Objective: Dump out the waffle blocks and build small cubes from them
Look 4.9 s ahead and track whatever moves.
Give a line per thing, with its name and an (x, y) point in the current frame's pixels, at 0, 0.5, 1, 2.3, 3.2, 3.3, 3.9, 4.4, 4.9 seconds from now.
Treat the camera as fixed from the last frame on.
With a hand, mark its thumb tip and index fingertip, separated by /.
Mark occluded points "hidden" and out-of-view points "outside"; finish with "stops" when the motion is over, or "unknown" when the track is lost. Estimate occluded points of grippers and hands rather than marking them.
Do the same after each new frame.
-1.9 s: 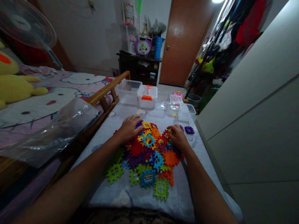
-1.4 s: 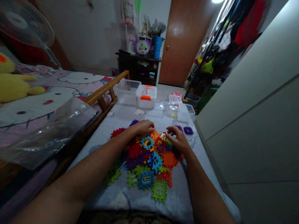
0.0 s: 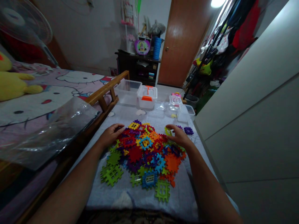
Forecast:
green waffle block: hidden (182, 146) (182, 146) (180, 142) (179, 138) (177, 139) hidden hidden hidden
red waffle block: (163, 138) (163, 138) (163, 138) (163, 138) (163, 138) (163, 138) (163, 138) (155, 135) (166, 136)
right hand: (167, 137)/(165, 127) (169, 133)/(166, 124) (174, 127)/(171, 119) (179, 146)/(180, 138) (180, 137)/(180, 136) (180, 138)/(179, 138) (172, 140)/(171, 140) (166, 142)/(162, 140) (168, 136)/(166, 133)

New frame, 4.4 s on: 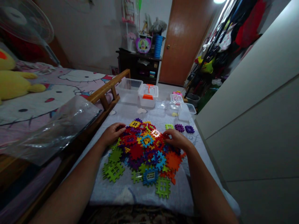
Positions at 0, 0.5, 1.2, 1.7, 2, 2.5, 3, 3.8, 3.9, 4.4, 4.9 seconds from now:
orange waffle block: (155, 134) (155, 134) (156, 134) (165, 130) (165, 135) (166, 136) (166, 136) (165, 134) stops
red waffle block: (156, 133) (167, 135) hidden hidden hidden hidden hidden hidden hidden hidden hidden
right hand: (166, 140)/(163, 139) (169, 134)/(166, 131) (160, 137)/(157, 130) (168, 129)/(168, 125) (168, 132)/(166, 130) (174, 158)/(172, 146) (171, 166)/(167, 152) (167, 131)/(167, 129) (167, 132)/(168, 130) (164, 135)/(169, 133) (164, 136)/(163, 131)

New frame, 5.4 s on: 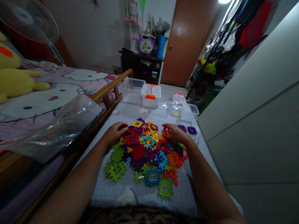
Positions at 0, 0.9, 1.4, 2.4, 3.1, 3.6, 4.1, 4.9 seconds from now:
orange waffle block: (166, 133) (163, 124) stops
right hand: (168, 136)/(162, 126) (164, 128)/(161, 118) (165, 127)/(162, 116) (165, 130)/(161, 120) (169, 128)/(167, 116) (174, 127)/(171, 115) (182, 133)/(178, 121) (196, 134)/(193, 123)

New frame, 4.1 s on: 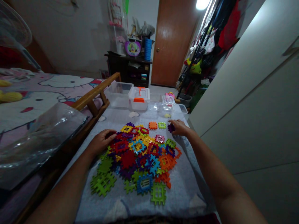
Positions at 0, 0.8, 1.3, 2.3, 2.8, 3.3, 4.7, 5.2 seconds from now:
right hand: (173, 133)/(168, 122) (186, 133)/(183, 122) (184, 133)/(181, 126) (184, 132)/(181, 124) (172, 130)/(168, 121) (171, 130)/(167, 122) (157, 128)/(156, 118) (184, 132)/(178, 122)

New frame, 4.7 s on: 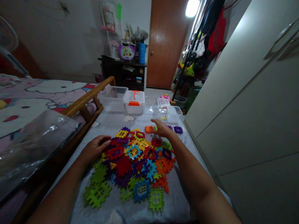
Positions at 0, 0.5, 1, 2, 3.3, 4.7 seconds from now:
right hand: (154, 131)/(152, 121) (180, 134)/(174, 123) (180, 135)/(174, 123) (163, 132)/(159, 123) (166, 124)/(167, 115) (168, 122)/(170, 113)

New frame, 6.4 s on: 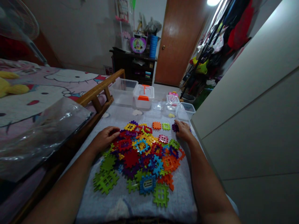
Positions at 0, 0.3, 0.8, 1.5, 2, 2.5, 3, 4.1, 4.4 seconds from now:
yellow waffle block: (130, 127) (130, 127) (130, 127) (130, 127) (130, 127) (136, 127) (142, 127) (145, 132) (143, 131)
left hand: (121, 133)/(120, 131) (121, 133)/(120, 131) (121, 133)/(121, 131) (121, 133)/(121, 132) (124, 127)/(126, 125) (135, 125)/(138, 123) (141, 125)/(140, 126) (142, 132)/(141, 132) (141, 129)/(141, 128)
right hand: (179, 132)/(174, 121) (178, 132)/(173, 120) (167, 130)/(162, 120) (158, 129)/(156, 117) (168, 135)/(165, 129) (166, 136)/(164, 133) (169, 135)/(165, 132) (157, 147)/(156, 144) (160, 141)/(158, 141)

